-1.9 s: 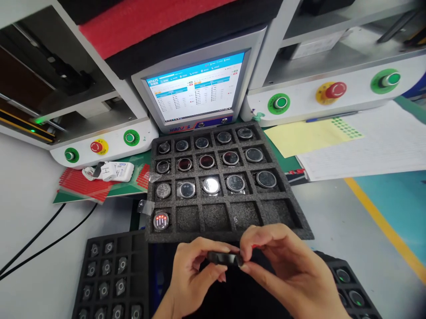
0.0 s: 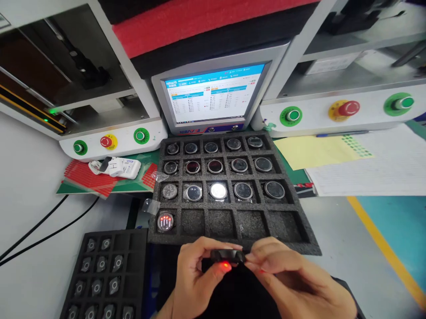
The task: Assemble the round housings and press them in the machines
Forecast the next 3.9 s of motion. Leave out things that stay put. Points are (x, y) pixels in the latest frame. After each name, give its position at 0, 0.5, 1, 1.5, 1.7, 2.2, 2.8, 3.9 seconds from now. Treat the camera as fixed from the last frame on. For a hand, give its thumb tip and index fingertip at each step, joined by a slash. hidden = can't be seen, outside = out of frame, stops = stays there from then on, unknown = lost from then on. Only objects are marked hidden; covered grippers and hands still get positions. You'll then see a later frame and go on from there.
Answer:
round black watch housing: (227, 256) (139, 226) (119, 234) (147, 245) (156, 247) (160, 249) (175, 234) (194, 220)
clear protective film: (152, 206) (152, 206) (151, 213) (162, 258) (167, 249) (172, 248) (181, 232) hidden
left hand: (232, 261)/(236, 253) (147, 226)/(153, 222) (128, 231)/(135, 226) (136, 237)/(170, 235) (140, 240)/(177, 234) (159, 244)/(181, 238) (177, 235)/(177, 232) (215, 254)/(219, 246)

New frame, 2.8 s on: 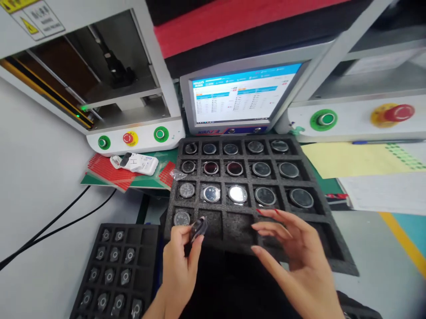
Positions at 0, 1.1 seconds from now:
round black watch housing: (198, 230) (217, 219)
left hand: (197, 232)/(197, 230) (240, 256)/(243, 248)
right hand: (254, 237)/(271, 210) (284, 257)/(280, 266)

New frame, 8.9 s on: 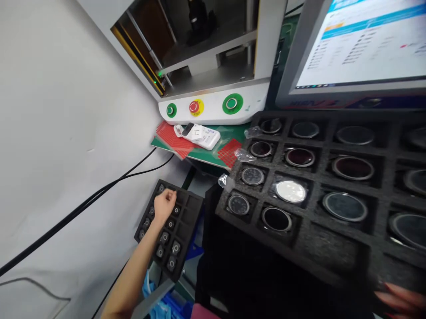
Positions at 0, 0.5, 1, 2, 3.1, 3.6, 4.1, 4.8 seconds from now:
round black watch housing: (176, 211) (174, 209) (230, 226) (356, 282) (358, 293) (361, 300) (357, 298) outside
left hand: (176, 191)/(174, 194) (177, 206)/(174, 204) (238, 228)/(238, 222) (329, 293)/(341, 249) outside/(359, 245) outside/(399, 279) (357, 296)/outside outside

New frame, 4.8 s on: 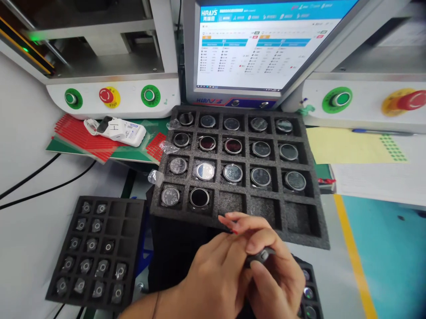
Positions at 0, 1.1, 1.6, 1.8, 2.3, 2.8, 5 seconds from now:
round black watch housing: (258, 258) (250, 272) (250, 282) (231, 274) (235, 264) (219, 120) (222, 130)
left hand: (257, 267)/(264, 249) (245, 270)/(262, 263) (247, 288)/(267, 259) (234, 271)/(250, 258) (240, 280)/(246, 251) (222, 122)/(224, 117) (102, 249)/(100, 250)
right hand: (251, 251)/(247, 257) (236, 276)/(235, 270) (231, 272)/(241, 281) (223, 269)/(230, 279) (235, 265)/(231, 265) (333, 222)/(357, 226) unknown

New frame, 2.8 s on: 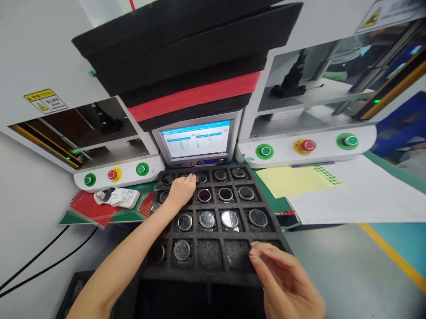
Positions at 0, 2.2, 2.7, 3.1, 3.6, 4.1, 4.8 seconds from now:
round black watch housing: outside outside outside (127, 302) (184, 301) (191, 299) (193, 296)
left hand: (195, 181)/(196, 177) outside outside (129, 296)/(129, 288) outside/(185, 271) outside/(186, 272) outside/(184, 271)

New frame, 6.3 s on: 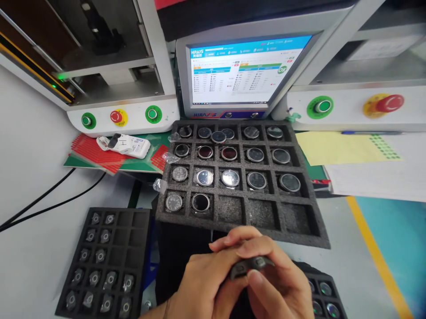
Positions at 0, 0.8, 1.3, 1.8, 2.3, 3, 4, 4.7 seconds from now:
round black watch housing: (251, 265) (245, 266) (248, 271) (257, 264) (240, 255) (265, 262) (277, 225) (263, 141)
left hand: (250, 280)/(267, 245) (242, 277)/(257, 255) (242, 280)/(257, 250) (239, 276)/(249, 248) (229, 266)/(243, 242) (254, 272)/(265, 245) (239, 233)/(272, 238) (145, 183)/(147, 181)
right hand: (252, 269)/(239, 258) (260, 296)/(237, 265) (251, 279)/(239, 270) (251, 268)/(243, 277) (245, 267)/(231, 253) (264, 263)/(253, 267) (289, 249)/(288, 190) (253, 145)/(261, 135)

